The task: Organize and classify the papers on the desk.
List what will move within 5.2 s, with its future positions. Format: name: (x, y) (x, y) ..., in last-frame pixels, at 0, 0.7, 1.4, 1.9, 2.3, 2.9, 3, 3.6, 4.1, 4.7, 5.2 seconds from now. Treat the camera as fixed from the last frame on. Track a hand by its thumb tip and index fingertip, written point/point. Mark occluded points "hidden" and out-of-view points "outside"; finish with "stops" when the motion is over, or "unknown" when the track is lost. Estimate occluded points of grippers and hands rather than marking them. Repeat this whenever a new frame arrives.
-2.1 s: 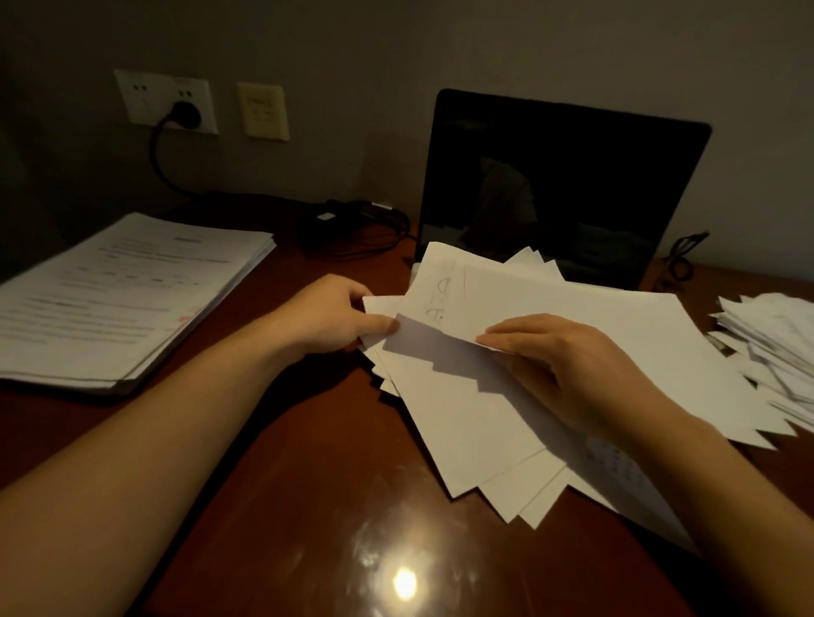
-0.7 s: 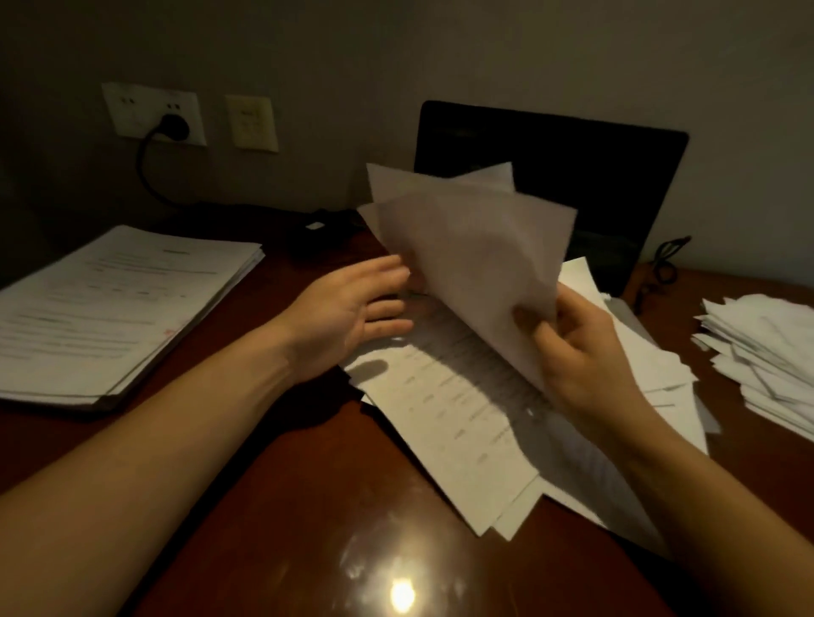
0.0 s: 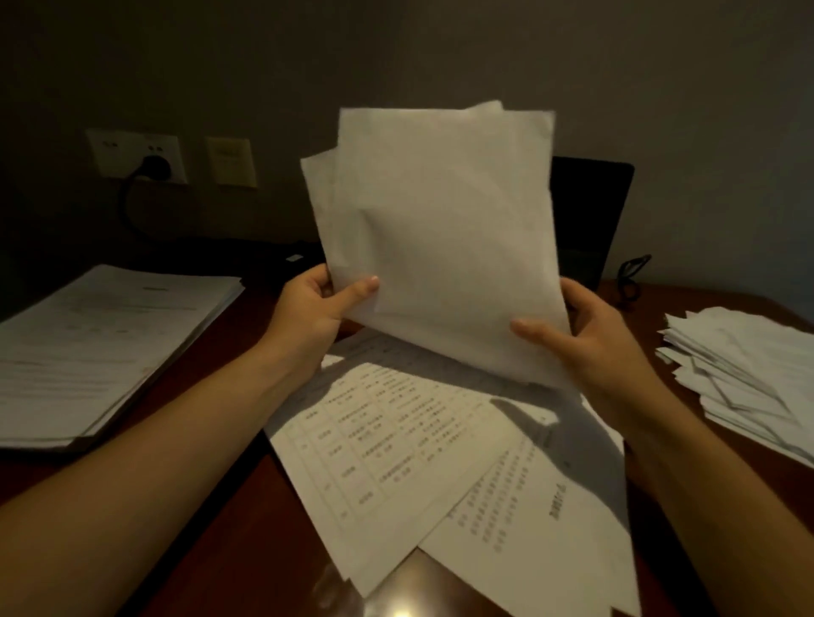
bunch of white sheets with pencil sketch: (443, 235) (478, 295) (470, 281) (486, 234) (478, 267) (488, 241) (495, 220) (486, 231) (481, 233) (285, 296) (145, 336)
left hand: (374, 278)/(368, 264) (426, 321)/(421, 294) (415, 318)/(413, 269) (412, 270)/(403, 228) (411, 267)/(385, 210) (414, 274)/(400, 219) (408, 268)/(386, 201) (385, 265)/(384, 240) (367, 256)/(386, 247) (160, 303)/(169, 295) outside
right hand: (512, 319)/(523, 280) (545, 316)/(562, 282) (553, 314)/(568, 258) (579, 285)/(614, 221) (550, 293)/(605, 216) (540, 300)/(585, 222) (551, 294)/(604, 218) (550, 293)/(593, 231) (568, 288)/(571, 257) (351, 319)/(348, 306) (168, 346)/(196, 323)

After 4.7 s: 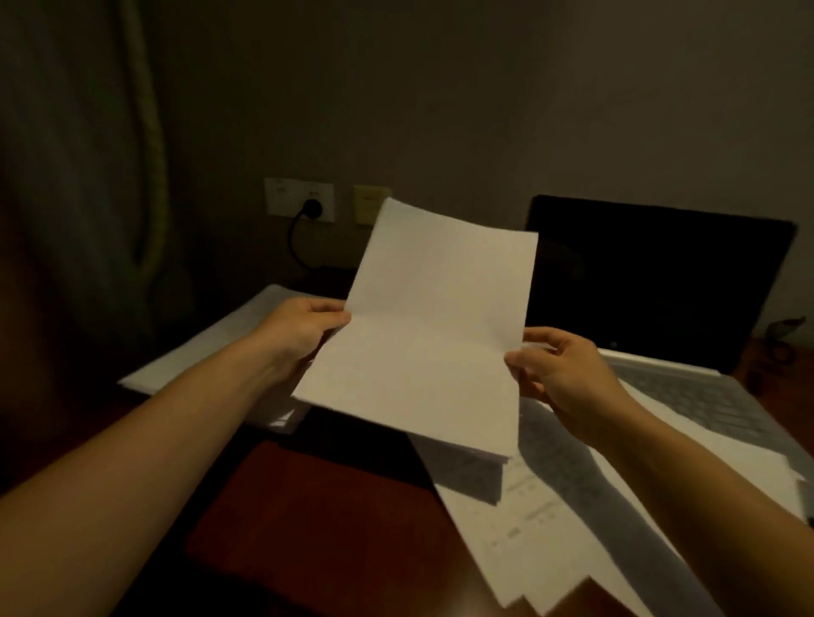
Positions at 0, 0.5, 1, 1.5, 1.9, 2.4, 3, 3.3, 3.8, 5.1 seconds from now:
bunch of white sheets with pencil sketch: (432, 324) (303, 346) (303, 346) (271, 339) stops
bunch of sheets with printed tables and text: (560, 490) (560, 490) (560, 490) (580, 467) (608, 483) (631, 457) (647, 437) (645, 440) (644, 435) (631, 420)
left hand: (350, 320)/(357, 315) (213, 322)/(216, 319) (240, 317)/(243, 304) (473, 403)/(478, 384) (570, 464)/(574, 408) (554, 411)/(547, 365) (561, 405)/(508, 413) (562, 431)/(511, 386) (523, 389)/(510, 401) (470, 350)/(466, 324)
right hand: (509, 351)/(506, 339) (343, 356)/(359, 340) (341, 346)/(347, 336) (487, 390)/(483, 387) (596, 442)/(576, 407) (622, 403)/(609, 383) (607, 422)/(604, 408) (594, 441)/(585, 406) (610, 449)/(589, 403) (661, 432)/(633, 427)

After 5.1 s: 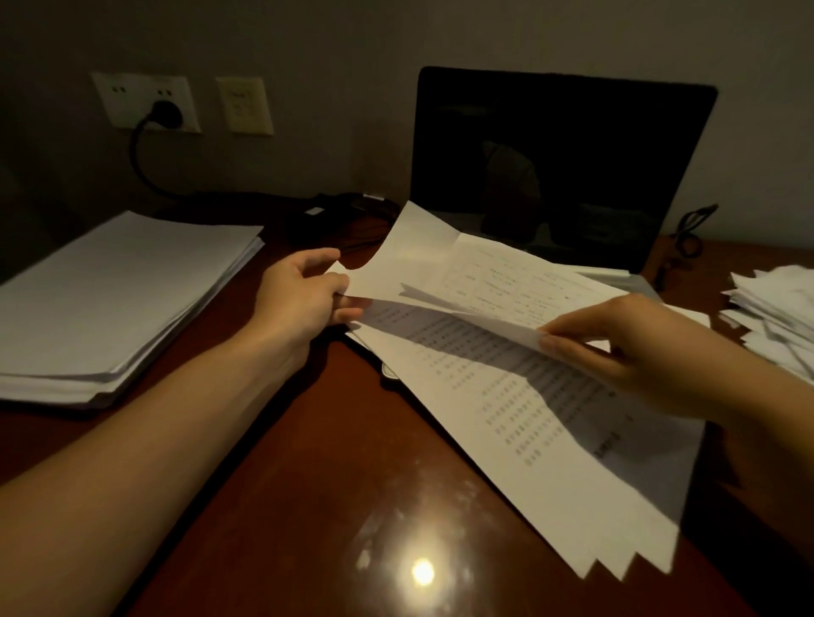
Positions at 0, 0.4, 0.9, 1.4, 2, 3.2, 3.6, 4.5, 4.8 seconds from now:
bunch of sheets with printed tables and text: (534, 331) (540, 330) (552, 326) (554, 332) (552, 329) (563, 318) (563, 315) (555, 318) (548, 319)
left hand: (345, 275)/(340, 244) (370, 280)/(357, 250) (418, 295)/(421, 252) (401, 318)/(377, 282) (399, 314)/(376, 334) (390, 285)/(404, 306) (403, 319)/(381, 338) (367, 253)/(383, 281) (372, 257)/(403, 261)
right hand: (540, 346)/(515, 344) (525, 345)/(521, 353) (475, 366)/(465, 316) (513, 364)/(518, 346) (519, 349)/(521, 339) (519, 327)/(494, 305) (529, 320)/(499, 299) (509, 332)/(481, 310) (475, 338)/(465, 328)

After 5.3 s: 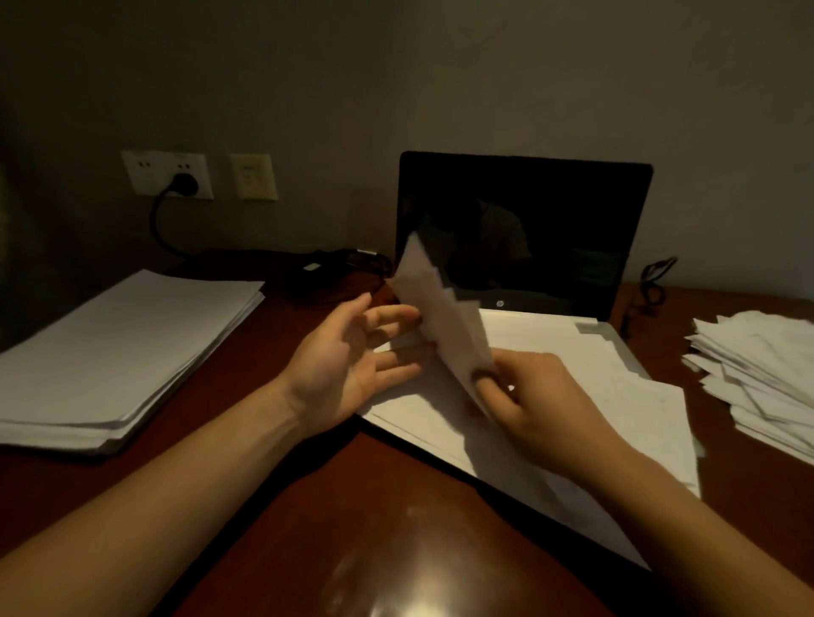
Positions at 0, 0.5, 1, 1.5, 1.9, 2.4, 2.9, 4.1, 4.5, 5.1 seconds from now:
bunch of sheets with printed tables and text: (458, 337) (583, 277) (555, 288) (541, 303) (522, 347) (512, 360) (498, 364) (549, 207) (544, 208) (531, 253)
left hand: (373, 300)/(414, 318) (466, 301)/(465, 268) (497, 318)/(485, 286) (482, 282)/(453, 256) (454, 331)/(452, 320) (431, 331)/(441, 320) (426, 362)/(427, 346) (441, 277)/(419, 214) (432, 273)/(408, 209) (429, 277)/(418, 236)
right hand: (467, 371)/(457, 384) (607, 276)/(560, 255) (598, 278)/(543, 270) (593, 289)/(585, 260) (573, 313)/(571, 298) (575, 334)/(581, 310) (556, 354)/(554, 327) (587, 295)/(620, 240) (583, 294)/(644, 222) (583, 303)/(622, 239)

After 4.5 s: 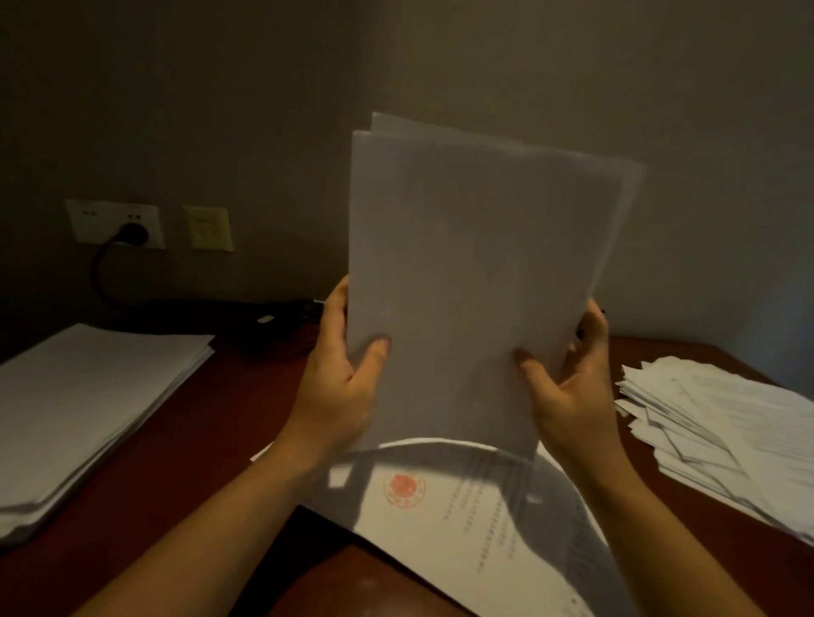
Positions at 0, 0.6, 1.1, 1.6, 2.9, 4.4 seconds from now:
bunch of sheets with printed tables and text: (468, 293) (460, 329) (458, 308) (452, 316) (32, 410) (61, 406)
bunch of sheets with red stamp: (471, 509) (471, 509) (471, 509) (471, 509) (471, 509) (471, 445)
left hand: (380, 335)/(357, 275) (378, 338)/(367, 300) (376, 331)/(371, 291) (349, 314)/(359, 296) outside (358, 407)/(353, 420)
right hand: (518, 353)/(563, 291) (518, 361)/(547, 303) (511, 356)/(529, 319) (541, 335)/(534, 320) (132, 381)/(154, 369) (380, 463)/(380, 396)

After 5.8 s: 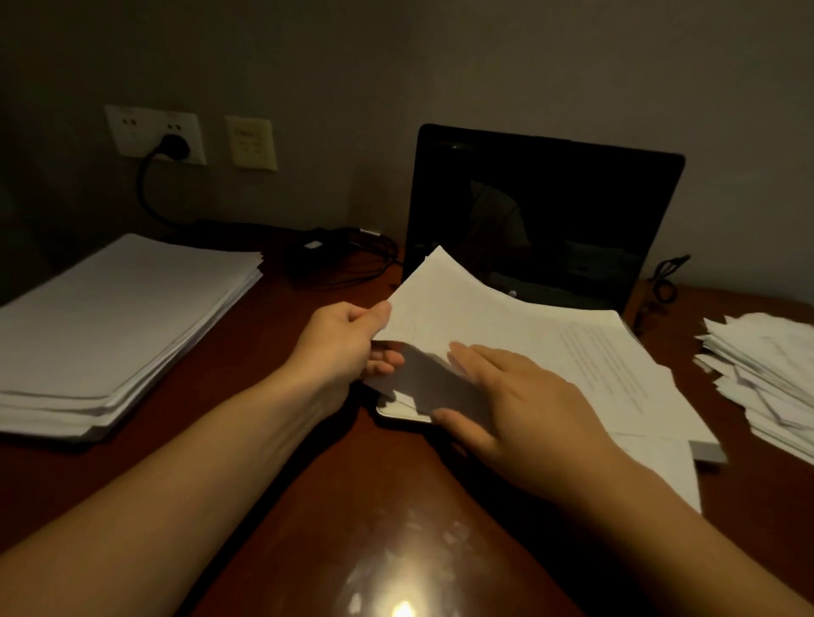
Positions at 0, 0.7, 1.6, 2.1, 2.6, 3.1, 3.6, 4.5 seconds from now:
bunch of sheets with red stamp: (534, 350) (548, 365) (525, 363) (501, 384) (476, 342) (501, 261) (520, 219) (522, 215)
left hand: (385, 302)/(384, 323) (386, 333)/(369, 364) (487, 360)/(468, 298) (417, 335)/(416, 334) (396, 295)/(397, 278) (416, 291)/(413, 256) (417, 268)/(409, 229) (411, 278)/(427, 252)
right hand: (434, 399)/(445, 339) (491, 366)/(481, 377) (445, 381)/(469, 294) (540, 318)/(539, 284) (544, 316)/(541, 313) (562, 299)/(574, 272) (571, 290)/(623, 236) (562, 298)/(573, 273)

